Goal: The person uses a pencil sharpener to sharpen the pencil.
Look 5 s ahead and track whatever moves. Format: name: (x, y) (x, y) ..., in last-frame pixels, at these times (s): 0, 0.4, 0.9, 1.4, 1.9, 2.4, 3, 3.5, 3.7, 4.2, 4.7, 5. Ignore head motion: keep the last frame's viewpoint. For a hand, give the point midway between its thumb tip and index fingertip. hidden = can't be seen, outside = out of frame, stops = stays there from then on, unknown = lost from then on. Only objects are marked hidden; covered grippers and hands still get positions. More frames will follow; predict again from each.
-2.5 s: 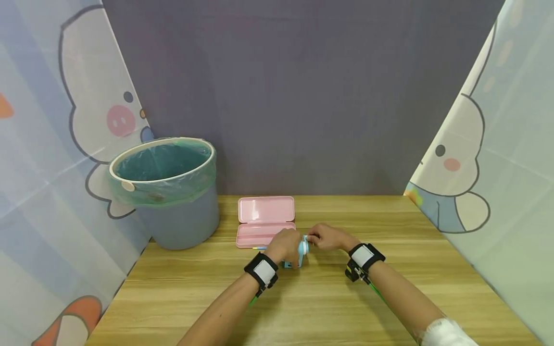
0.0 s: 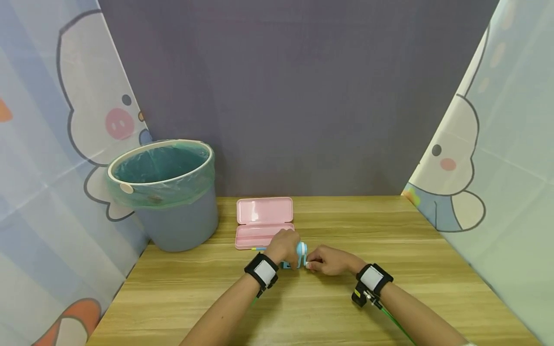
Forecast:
light blue pencil sharpener crank handle: (306, 258) (306, 258) (306, 258) (307, 257) (307, 255) (307, 252) (305, 245) (306, 241) stops
right hand: (312, 275) (313, 277) (316, 275) (316, 273) (316, 270) (315, 264) (314, 252) (312, 247) (312, 245) stops

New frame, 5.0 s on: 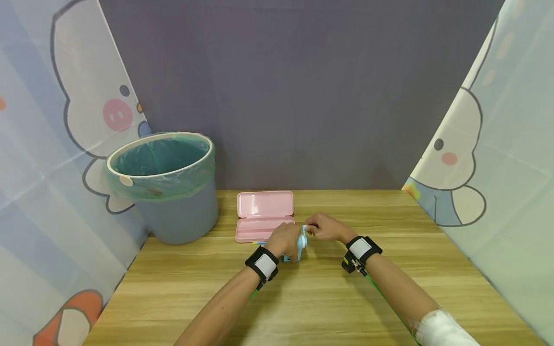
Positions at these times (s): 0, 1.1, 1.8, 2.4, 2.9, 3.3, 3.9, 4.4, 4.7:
light blue pencil sharpener crank handle: (305, 234) (305, 238) (306, 240) (305, 242) (306, 244) (306, 246) stops
right hand: (311, 235) (310, 241) (311, 248) (311, 251) (311, 256) (313, 259) (312, 264) stops

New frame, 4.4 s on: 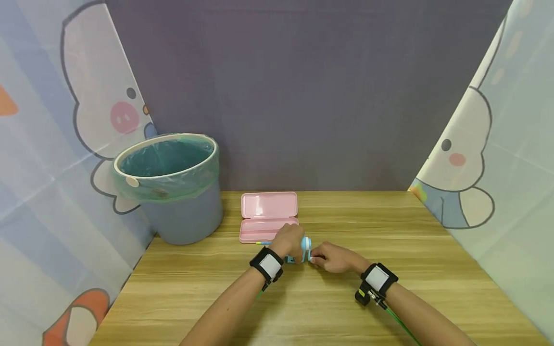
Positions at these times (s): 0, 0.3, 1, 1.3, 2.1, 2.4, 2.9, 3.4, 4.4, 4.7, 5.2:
light blue pencil sharpener crank handle: (310, 252) (310, 251) (311, 252) (311, 251) (312, 249) (311, 246) (311, 241) (310, 236) stops
right hand: (315, 269) (315, 270) (319, 269) (318, 267) (319, 262) (318, 257) (318, 250) (317, 242) (316, 238) stops

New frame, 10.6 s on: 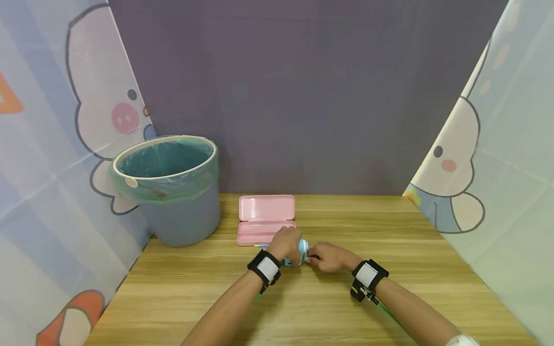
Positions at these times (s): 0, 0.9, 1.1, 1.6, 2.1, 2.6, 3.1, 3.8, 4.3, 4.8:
light blue pencil sharpener crank handle: (306, 253) (307, 256) (308, 256) (308, 255) (309, 253) (309, 252) (309, 248) (308, 245) (307, 240) (307, 238)
right hand: (312, 267) (314, 272) (315, 271) (317, 269) (318, 266) (318, 265) (318, 260) (317, 252) (316, 246) (314, 243)

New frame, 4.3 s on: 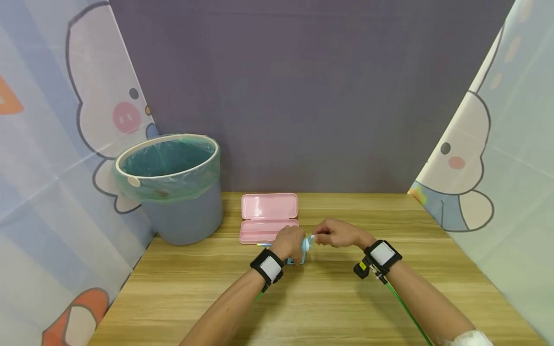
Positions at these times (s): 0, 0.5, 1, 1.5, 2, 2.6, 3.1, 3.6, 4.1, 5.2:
right hand: (318, 245) (317, 242) (314, 238) (314, 236) (314, 237) (313, 240) (312, 244) (313, 249) (315, 255) (315, 263)

